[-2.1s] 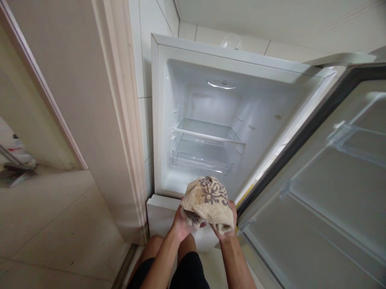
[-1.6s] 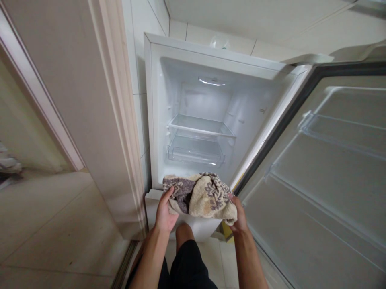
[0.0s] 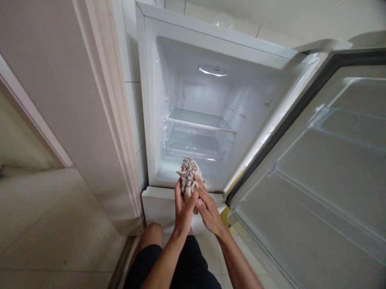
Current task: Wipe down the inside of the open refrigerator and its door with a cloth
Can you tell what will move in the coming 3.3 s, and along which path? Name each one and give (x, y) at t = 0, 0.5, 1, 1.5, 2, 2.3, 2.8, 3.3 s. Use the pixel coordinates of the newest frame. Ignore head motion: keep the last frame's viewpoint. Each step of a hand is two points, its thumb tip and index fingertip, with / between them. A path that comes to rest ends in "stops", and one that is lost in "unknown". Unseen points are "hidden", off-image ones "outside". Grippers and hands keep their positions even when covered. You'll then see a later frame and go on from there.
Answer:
beige patterned cloth: (189, 177) (183, 178) (186, 180) (195, 179) (201, 168) (185, 173) (188, 162) (179, 129)
left hand: (194, 192)/(183, 177) (178, 182)/(170, 177) (181, 195)/(180, 181) (194, 190)/(194, 181) (191, 184)/(175, 173) (179, 187)/(183, 165) (195, 165)/(186, 156) (171, 135)/(178, 130)
right hand: (195, 202)/(188, 185) (214, 198)/(211, 185) (194, 190)/(201, 167) (197, 185)/(207, 168) (199, 173)/(215, 163) (185, 184)/(198, 167) (194, 164)/(193, 156) (200, 171)/(198, 168)

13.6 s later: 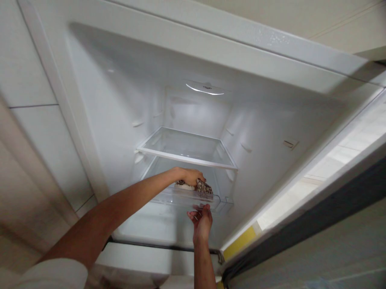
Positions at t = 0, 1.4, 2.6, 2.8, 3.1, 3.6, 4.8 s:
beige patterned cloth: (196, 188) (203, 189) (148, 203) (141, 213) (157, 234) (175, 258) (142, 273)
left hand: (195, 187)/(201, 190) (207, 189)/(209, 188) (144, 200)/(137, 188) unknown
right hand: (207, 203)/(202, 206) (208, 202)/(202, 206) (189, 241)/(193, 223) (139, 270)/(162, 219) outside/(172, 220) (191, 274)/(199, 235) outside/(163, 247)

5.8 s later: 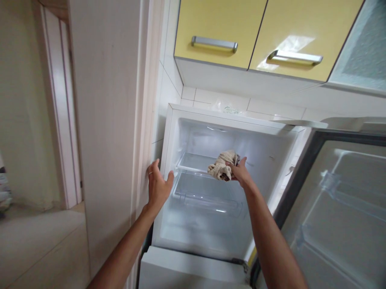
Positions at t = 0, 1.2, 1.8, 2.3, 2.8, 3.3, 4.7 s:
beige patterned cloth: (224, 165) (197, 158) (191, 157) (190, 166) (205, 149) (186, 137) (229, 145)
right hand: (226, 161)/(236, 155) (194, 154)/(198, 151) (186, 155)/(185, 152) (187, 162)/(184, 157) (212, 141)/(211, 137) (190, 132)/(194, 125) (229, 144)/(232, 136)

